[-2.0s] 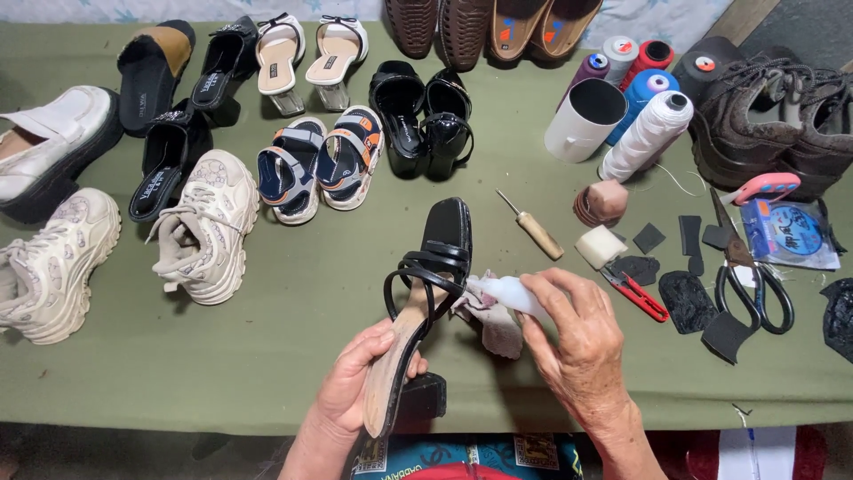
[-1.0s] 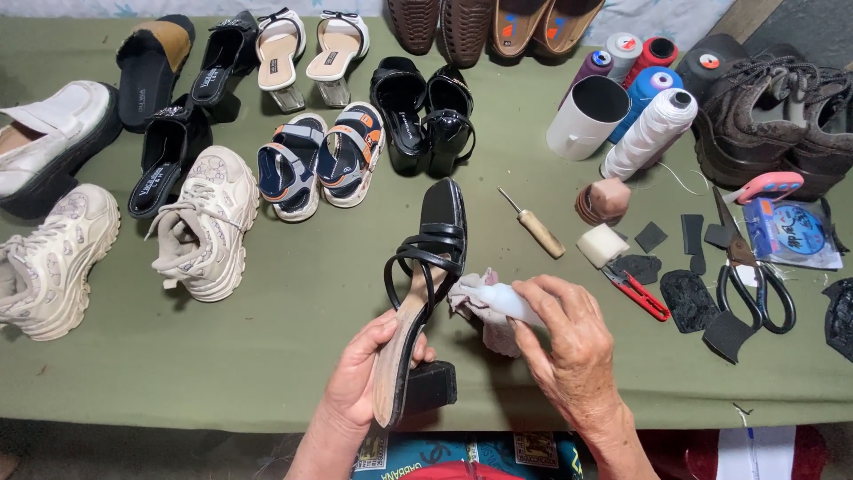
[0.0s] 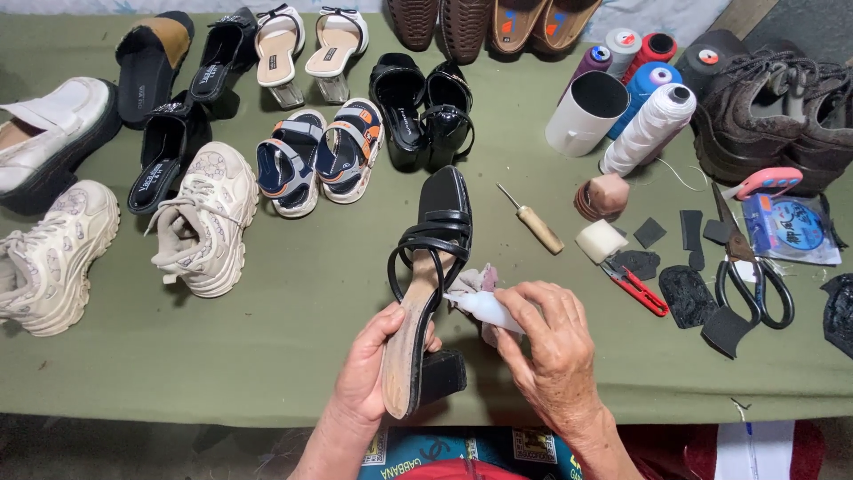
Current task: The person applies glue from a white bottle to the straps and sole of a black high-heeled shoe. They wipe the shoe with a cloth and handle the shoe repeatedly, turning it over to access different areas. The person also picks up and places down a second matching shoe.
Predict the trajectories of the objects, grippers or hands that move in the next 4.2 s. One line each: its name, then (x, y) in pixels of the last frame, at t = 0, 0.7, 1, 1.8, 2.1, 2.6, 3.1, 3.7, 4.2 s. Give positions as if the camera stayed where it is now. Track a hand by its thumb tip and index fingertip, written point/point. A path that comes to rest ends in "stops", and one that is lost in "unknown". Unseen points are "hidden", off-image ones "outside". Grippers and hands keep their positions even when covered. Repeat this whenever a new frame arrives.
black strappy high-heeled sandal: (422, 291) (419, 290) (406, 286) (408, 281) (406, 286) (427, 297) (434, 310) (446, 308) (449, 305)
small white glue bottle: (486, 309) (500, 307) (545, 199) (546, 179) (537, 175) stops
grey-pink wiping cloth: (473, 285) (473, 285) (473, 285) (473, 285) (473, 285) (540, 241) (491, 227) (498, 223) (539, 210)
left hand: (403, 313)/(412, 313) (396, 312)/(406, 312) (386, 307)/(399, 303) (390, 296)/(408, 276) (388, 300)/(401, 280) (406, 320)/(412, 313) (417, 333)/(414, 317) (427, 338)/(421, 317) (425, 334)/(427, 318)
right hand: (499, 319)/(501, 294) (511, 321)/(512, 293) (541, 216)/(555, 202) (545, 191)/(574, 160) (464, 328)/(473, 260) (553, 254)/(551, 226) (513, 245)/(513, 218) (531, 241)/(521, 212) (582, 221)/(556, 198)

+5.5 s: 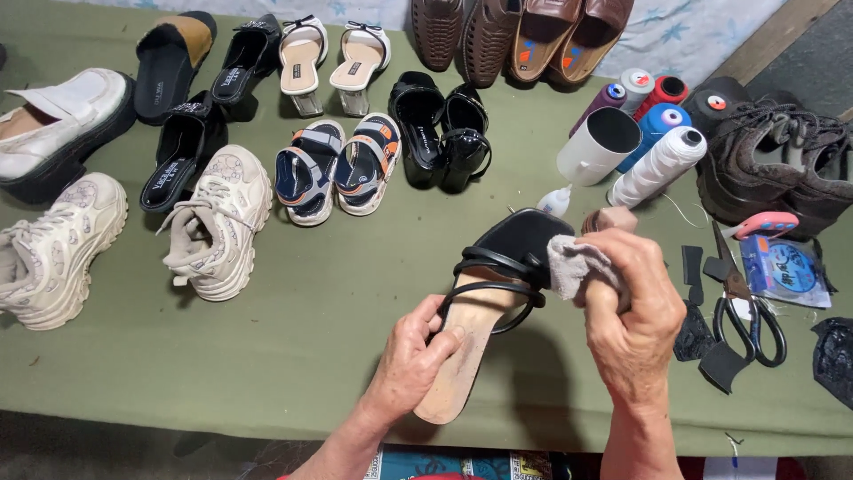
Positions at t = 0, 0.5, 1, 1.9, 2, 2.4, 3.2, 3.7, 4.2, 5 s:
black strappy high-heeled sandal: (482, 304) (466, 286) (457, 276) (453, 261) (453, 261) (450, 257) (444, 254) (445, 250) (444, 242) (449, 258)
grey-pink wiping cloth: (580, 268) (515, 292) (479, 312) (495, 339) (483, 348) (497, 351) (528, 356) (520, 362) (496, 342) (582, 346)
left hand: (456, 332)/(444, 338) (447, 310)/(433, 318) (432, 284)/(449, 277) (429, 277)/(435, 279) (427, 278)/(432, 274) (432, 274)/(444, 270) (439, 273)/(443, 253) (451, 264)/(449, 271) (463, 266)/(456, 265) (437, 262)/(458, 256)
right hand: (609, 280)/(582, 247) (522, 301)/(519, 278) (487, 321)/(483, 302) (486, 343)/(479, 312) (477, 348)/(468, 332) (497, 355)/(487, 320) (539, 341)/(531, 316) (538, 348)/(541, 327) (536, 341)/(509, 325) (584, 323)/(598, 303)

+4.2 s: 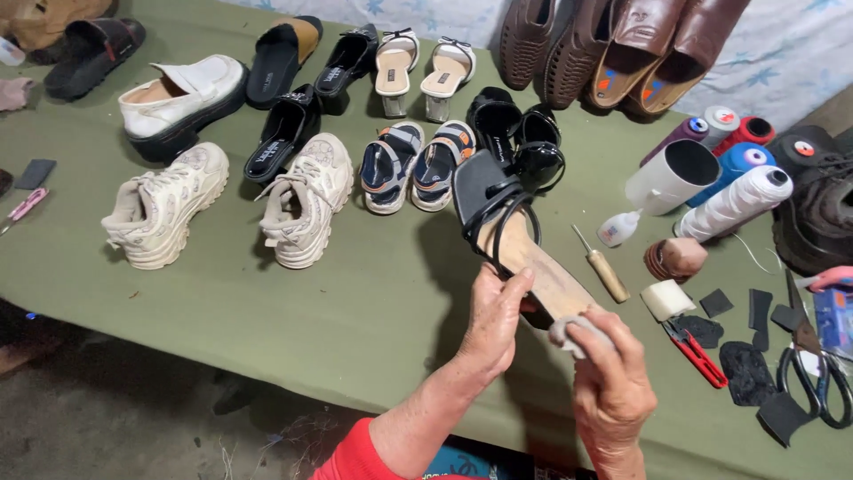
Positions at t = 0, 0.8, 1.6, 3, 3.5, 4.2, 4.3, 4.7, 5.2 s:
black strappy high-heeled sandal: (513, 247) (516, 262) (526, 274) (522, 257) (510, 265) (512, 265) (517, 269) (502, 263) (506, 284)
grey-pink wiping cloth: (573, 333) (642, 358) (571, 367) (524, 321) (544, 337) (555, 346) (550, 345) (631, 367) (626, 355)
left hand: (529, 272)/(522, 270) (504, 264)/(524, 262) (509, 282)/(534, 301) (492, 272)/(543, 275) (524, 287)/(519, 278) (513, 275)/(519, 271) (519, 278)/(522, 273) (495, 275)/(500, 279) (499, 296)/(521, 284)
right hand: (596, 352)/(573, 331) (646, 346)/(663, 328) (581, 379)/(565, 352) (533, 324)/(523, 331) (570, 362)/(537, 342) (566, 365)/(563, 353) (570, 361)/(557, 347) (635, 372)/(645, 356) (631, 352)/(634, 335)

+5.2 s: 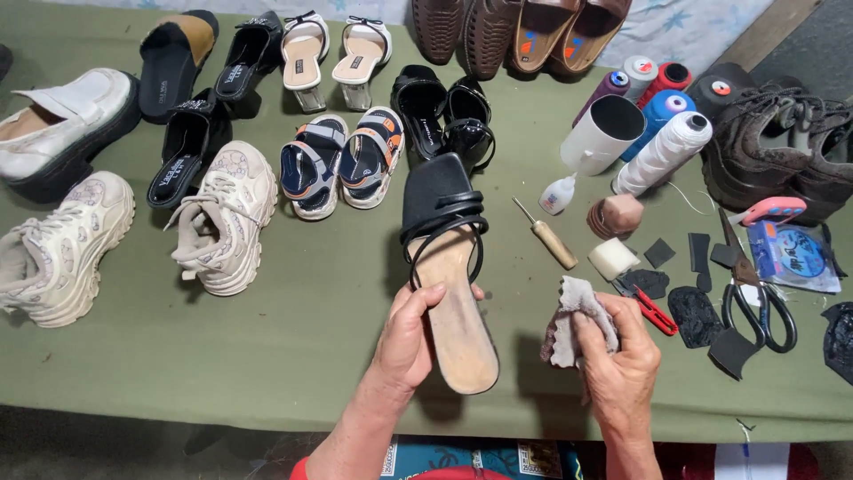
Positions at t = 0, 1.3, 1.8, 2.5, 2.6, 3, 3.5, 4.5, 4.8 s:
black strappy high-heeled sandal: (449, 273) (438, 300) (442, 291) (442, 286) (443, 285) (442, 282) (435, 282) (438, 312) (438, 314)
small white glue bottle: (557, 195) (557, 195) (557, 195) (557, 195) (557, 195) (557, 195) (563, 193) (563, 243) (568, 240)
grey-pink wiping cloth: (576, 324) (510, 289) (533, 279) stops
left hand: (443, 287)/(464, 270) (430, 301)/(433, 289) (434, 295)/(432, 286) (433, 288)/(433, 278) (436, 286)/(439, 275) (432, 287)/(434, 276) (425, 293)/(436, 281) (423, 322)/(433, 315) (422, 324)/(433, 310)
right hand: (582, 318)/(583, 301) (512, 296)/(511, 272) (545, 256)/(562, 226) (542, 253)/(553, 231) (546, 249)/(561, 226) (551, 214)/(585, 194) (554, 201)/(570, 196) (565, 275)/(562, 235) (574, 271)/(572, 227)

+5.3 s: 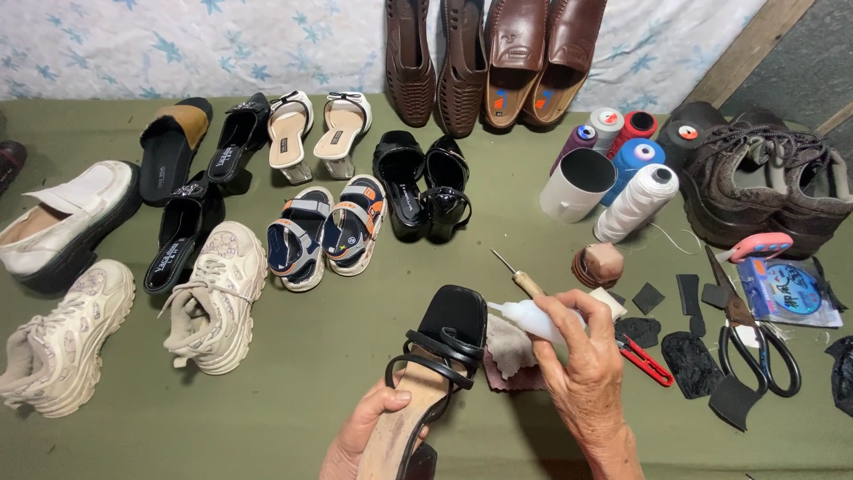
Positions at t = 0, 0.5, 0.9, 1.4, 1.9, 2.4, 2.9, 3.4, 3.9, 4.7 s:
black strappy high-heeled sandal: (425, 384) (425, 386) (423, 387) (420, 386) (418, 387) (416, 387) (414, 387) (418, 391) (407, 376) (405, 383)
small white glue bottle: (530, 319) (529, 319) (528, 322) (524, 331) (519, 336) (516, 341) (515, 343) (543, 338) (549, 344) (539, 363)
left hand: (409, 396)/(422, 375) (408, 398)/(422, 378) (407, 398)/(423, 381) (404, 398)/(420, 379) (402, 398)/(415, 383) (401, 396)/(410, 387) (401, 396)/(413, 386) (401, 398)/(408, 382) (378, 409)/(380, 395) (387, 393)/(398, 370)
right hand: (552, 336)/(539, 299) (550, 337)/(540, 303) (548, 338)/(537, 306) (542, 349)/(529, 314) (538, 352)/(525, 320) (538, 357)/(524, 323) (537, 359)/(523, 323) (555, 350)/(552, 320) (564, 361)/(556, 326) (550, 373)/(544, 345)

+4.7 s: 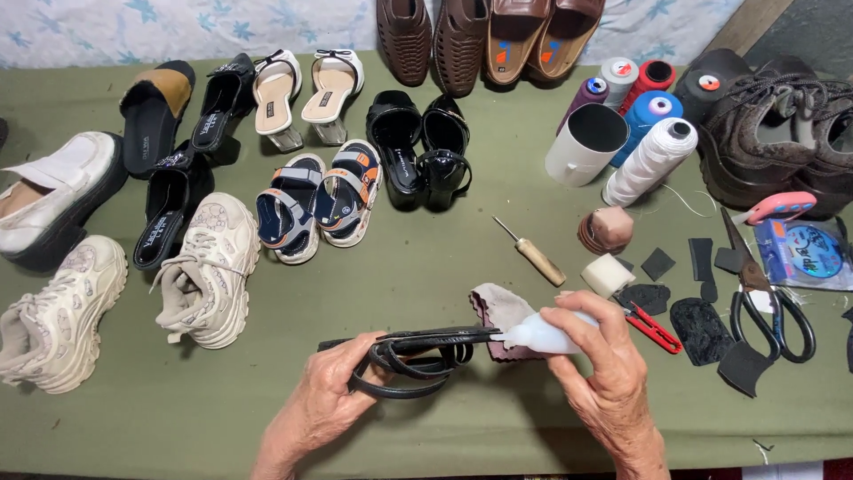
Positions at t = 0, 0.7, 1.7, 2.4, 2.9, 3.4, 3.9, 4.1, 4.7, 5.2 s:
black strappy high-heeled sandal: (404, 355) (398, 358) (399, 358) (396, 360) (390, 360) (387, 361) (393, 364) (396, 365) (406, 372) (415, 360)
small white glue bottle: (542, 333) (537, 333) (542, 335) (536, 337) (531, 341) (525, 344) (516, 349) (511, 351) (497, 354) (565, 294)
left hand: (385, 365)/(396, 342) (384, 366)/(389, 351) (382, 367)/(388, 346) (382, 369)/(390, 350) (370, 374)/(383, 347) (367, 376)/(381, 349) (367, 381)/(385, 353) (363, 382)/(384, 356) (362, 390)/(384, 363) (379, 386)/(393, 379)
right hand: (554, 342)/(548, 315) (549, 343)/(539, 315) (554, 346)/(546, 317) (552, 347)/(541, 319) (547, 348)/(534, 322) (545, 350)/(528, 326) (531, 350)/(513, 331) (523, 351)/(510, 333) (513, 353)/(495, 337) (553, 312)/(569, 282)

